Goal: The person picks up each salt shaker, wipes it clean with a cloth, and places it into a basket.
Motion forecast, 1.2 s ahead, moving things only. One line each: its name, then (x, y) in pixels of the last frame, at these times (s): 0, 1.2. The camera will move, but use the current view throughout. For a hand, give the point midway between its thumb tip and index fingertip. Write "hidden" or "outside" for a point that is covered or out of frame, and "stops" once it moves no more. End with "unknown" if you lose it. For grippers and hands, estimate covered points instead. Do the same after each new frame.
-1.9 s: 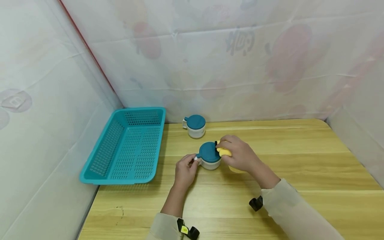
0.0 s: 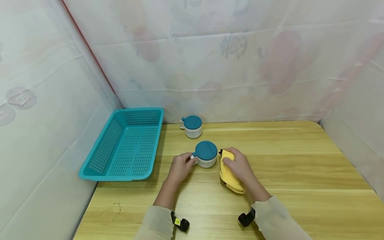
white salt shaker with teal lid: (206, 153) (199, 143)
left hand: (202, 159) (195, 148)

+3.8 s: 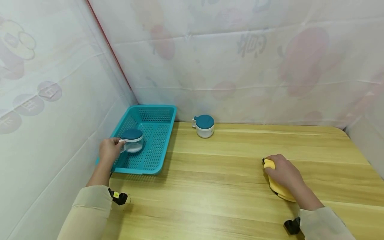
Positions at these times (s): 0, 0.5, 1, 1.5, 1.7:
left hand: (127, 141) (126, 150) stops

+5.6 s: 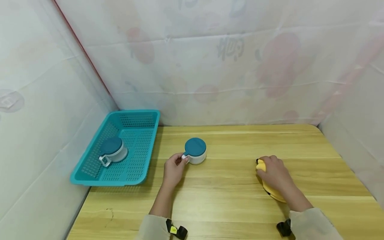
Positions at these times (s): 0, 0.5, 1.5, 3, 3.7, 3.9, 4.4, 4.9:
yellow cloth: (268, 181) (267, 180) (216, 168) (209, 169) (210, 169) (207, 172) (205, 174) (213, 163)
right hand: (266, 166) (262, 163) (221, 147) (216, 152) (214, 153) (213, 155) (214, 156) (227, 148)

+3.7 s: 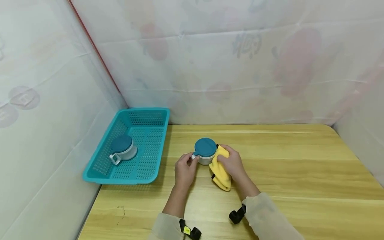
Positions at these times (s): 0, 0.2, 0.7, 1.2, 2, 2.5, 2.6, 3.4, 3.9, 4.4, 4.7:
yellow cloth: (220, 169) (217, 171) (216, 173) (223, 163) (217, 166) (221, 164) (223, 163) (228, 163) (228, 165) (230, 162) (231, 163)
right hand: (225, 151) (224, 153) (224, 155) (238, 147) (234, 153) (235, 148) (235, 146) (230, 146) stops

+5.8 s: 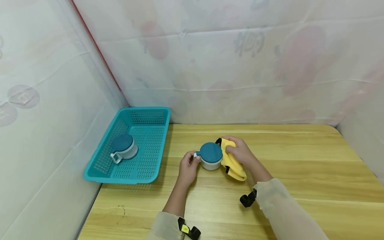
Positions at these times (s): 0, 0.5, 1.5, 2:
yellow cloth: (232, 161) (230, 165) (230, 166) (231, 152)

